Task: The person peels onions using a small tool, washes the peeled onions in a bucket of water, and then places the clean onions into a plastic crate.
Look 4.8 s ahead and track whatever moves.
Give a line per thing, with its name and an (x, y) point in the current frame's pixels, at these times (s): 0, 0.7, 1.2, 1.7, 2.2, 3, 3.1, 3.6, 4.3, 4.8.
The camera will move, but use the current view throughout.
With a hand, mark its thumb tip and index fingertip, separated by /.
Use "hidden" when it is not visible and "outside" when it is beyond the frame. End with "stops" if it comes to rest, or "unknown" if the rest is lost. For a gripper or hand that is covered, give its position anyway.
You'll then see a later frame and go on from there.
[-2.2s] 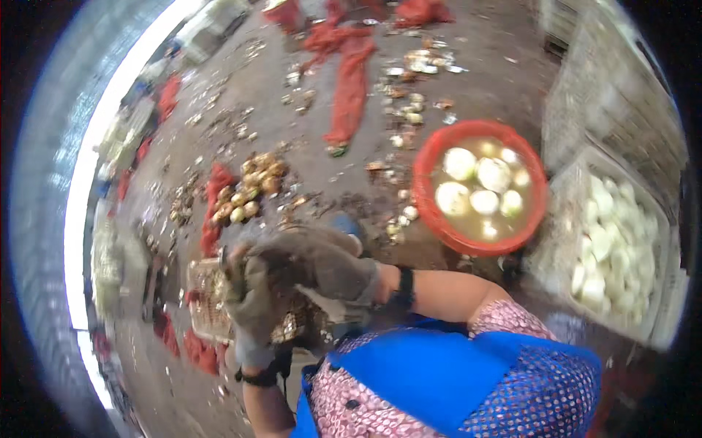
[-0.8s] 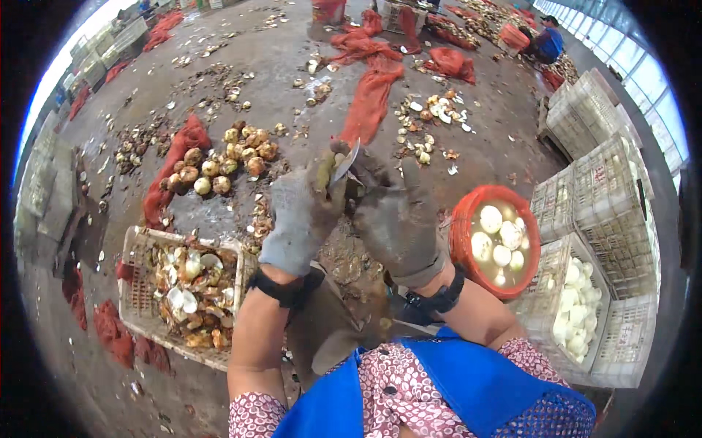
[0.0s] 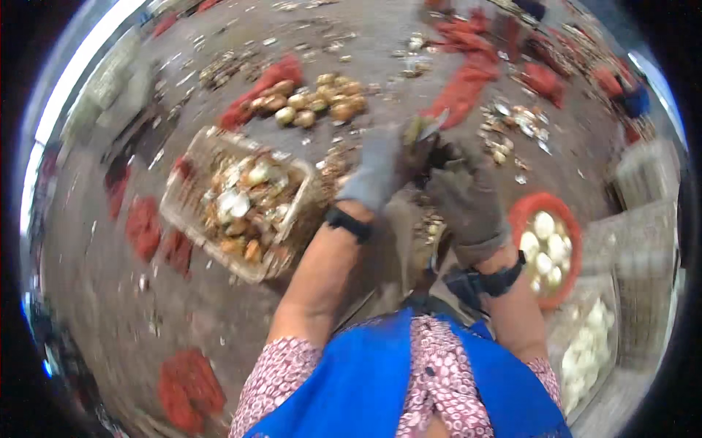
small wooden-handled knife: (430, 129) hidden hidden (285, 157) (433, 146) (428, 151) (429, 150) (426, 151) (418, 152) (410, 148)
grey work glove: hidden hidden (264, 167) (302, 137) (453, 140) (442, 139) (442, 137) (442, 141) (431, 138) (426, 136)
large peeled white onion: (556, 247) (556, 247) (556, 247) (544, 236) (537, 245) (533, 255) (531, 252) (539, 253) (531, 257) (531, 257)
left hand: (426, 133)/(420, 123) (395, 136)/(384, 126) (237, 135)/(237, 125) (279, 112)/(280, 108) (432, 82)/(449, 102) (418, 94)/(437, 108) (419, 93)/(437, 108) (416, 95)/(432, 108) (409, 92)/(430, 104) (402, 89)/(422, 100)
right hand: (446, 171)/(443, 135) (410, 176)/(381, 141) (403, 236)/(390, 201) (536, 242)/(551, 229) (538, 238)/(537, 241) (535, 254)/(542, 242) (523, 260)/(538, 238) (544, 238)/(543, 240) (538, 251)/(544, 244) (551, 235)/(550, 241)

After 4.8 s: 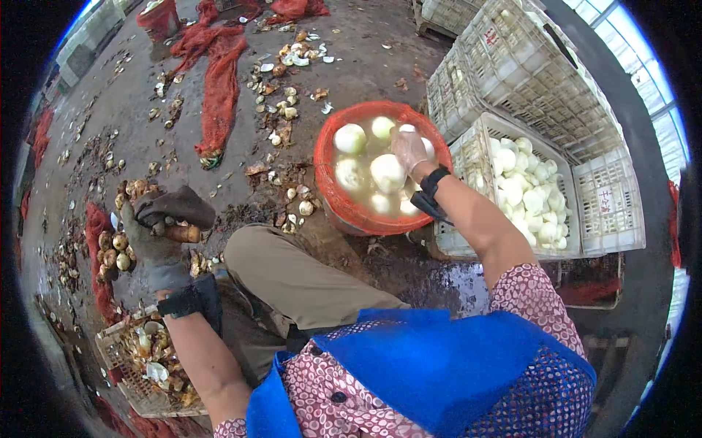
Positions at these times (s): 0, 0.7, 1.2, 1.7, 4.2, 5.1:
small wooden-handled knife: (175, 232) (168, 225) (183, 216) (196, 208) hidden (185, 232)
grey work glove: (177, 207) (169, 205) (205, 187) (197, 186) (201, 192) (187, 204)
large peeled white onion: (387, 172) (368, 166) (449, 156) hidden hidden hidden
peeled greenish onion: (383, 128) (383, 128) (383, 128) (383, 128) (657, 180) hidden
left hand: (124, 201)/(144, 187) (120, 209)/(133, 199) (168, 169)/(186, 171) (135, 182)/(153, 179) (163, 175)/(183, 171) (137, 190)/(158, 186)
right hand: (386, 135)/(392, 138) (366, 179)/(372, 172) (470, 150)/(461, 141) (632, 135)/(623, 116) (648, 174)/(652, 170) (348, 189)/(351, 173)

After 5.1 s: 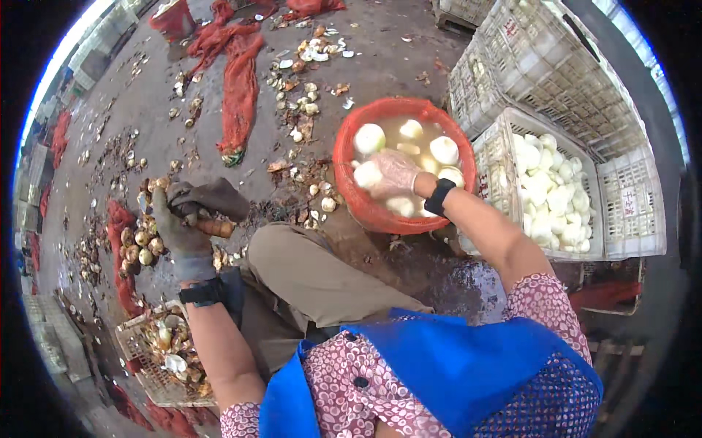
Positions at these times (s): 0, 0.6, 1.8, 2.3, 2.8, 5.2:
small wooden-handled knife: (207, 226) (218, 214) (210, 224) (218, 218) hidden (225, 211)
grey work glove: (211, 198) (222, 189) (215, 197) (213, 191) (223, 186) (233, 184)
large peeled white onion: (370, 175) (373, 173) (397, 188) (394, 192) (626, 142) hidden
left hand: (160, 185)/(181, 180) (167, 173)/(186, 174) (163, 179)/(176, 180) (166, 184)/(179, 171) (198, 162)/(212, 160) (184, 164)/(205, 164)
right hand: (375, 185)/(379, 168) (365, 174)/(366, 166) (396, 196)/(387, 169) (393, 199)/(390, 172) (638, 157)/(639, 150) (488, 127)/(482, 120)

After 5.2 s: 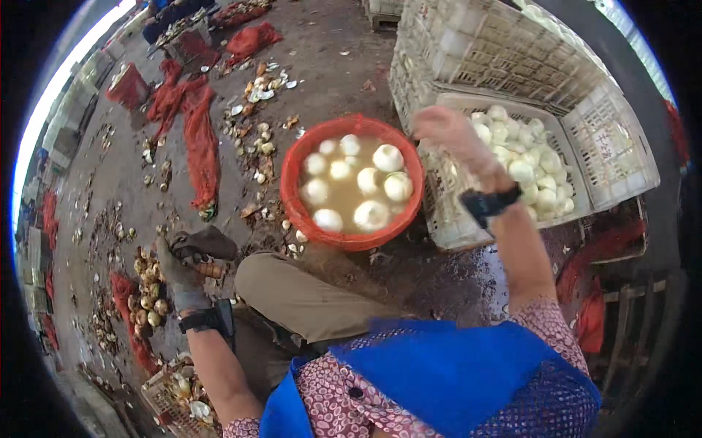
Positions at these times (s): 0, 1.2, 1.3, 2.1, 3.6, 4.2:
peeled white onion: (387, 158) (368, 166) (370, 166) (392, 164) (631, 93) hidden
peeled white onion: (328, 221) (328, 221) (328, 221) (328, 221) (328, 221) (335, 192)
left hand: (159, 235)/(177, 231) (152, 237)/(169, 238) (152, 239)/(169, 239) (152, 241)/(169, 240) (171, 227)/(190, 231) (159, 237)/(179, 234)
right hand: (419, 125)/(414, 120) (335, 146)/(338, 153) (338, 146)/(342, 151) (387, 173)/(383, 159) (637, 88)/(625, 81) (348, 196)/(332, 184)

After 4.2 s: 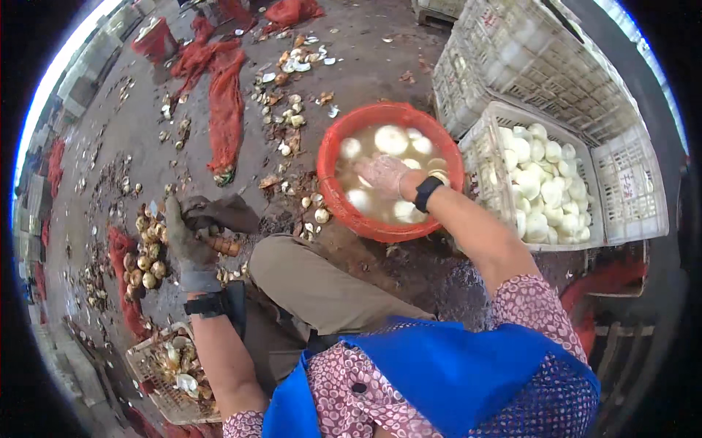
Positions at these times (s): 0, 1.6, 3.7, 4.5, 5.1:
round peeled white onion: (391, 139) (391, 139) (391, 139) (379, 156) (459, 147)
left hand: (172, 198)/(194, 197) (178, 189)/(197, 186) (186, 186)/(202, 186) (171, 193)/(189, 200) (182, 189)/(199, 187)
right hand: (377, 182)/(362, 167) (615, 110)/(608, 93) (480, 117)/(472, 87) (375, 141)/(372, 145) (462, 148)/(472, 128)

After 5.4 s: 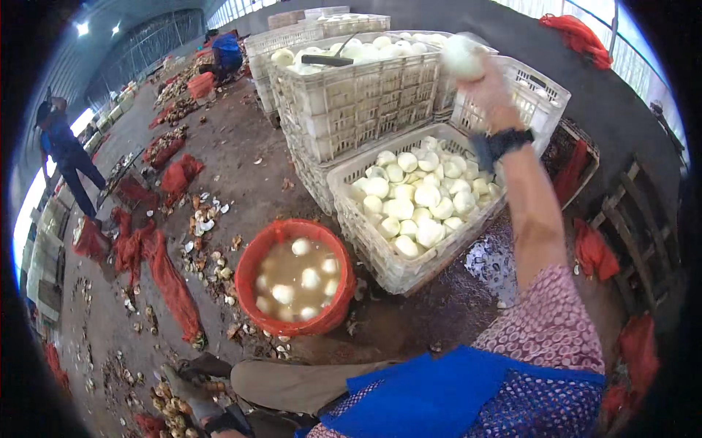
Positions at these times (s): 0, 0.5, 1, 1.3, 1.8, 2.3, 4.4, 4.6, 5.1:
small wooden-handled knife: (211, 385) (211, 381) (207, 386) (209, 382) (214, 378) (218, 373) (216, 378) (213, 379) (208, 389)
grey work glove: (205, 366) (206, 359) (201, 365) (203, 361) (209, 359) (213, 352) (211, 357) (208, 357) (201, 369)
peeled white onion: (282, 293) (282, 293) (282, 293) (280, 287) (312, 223) hidden hidden hidden hidden
left hand: (178, 371)/(178, 364) (167, 357)/(180, 353) (162, 360)/(176, 358) (165, 360)/(180, 357) (170, 354)/(185, 353) (170, 348)/(184, 344) (169, 349)/(185, 346) (166, 354)/(183, 352) (162, 368)/(177, 363)
right hand: (446, 73)/(456, 54) (296, 269)/(287, 260) (284, 276)/(285, 274) (288, 294)/(279, 277) (315, 233)/(319, 207) (452, 71)/(438, 64) (342, 154)/(330, 148) (274, 258)/(267, 245) (289, 277)/(285, 274)

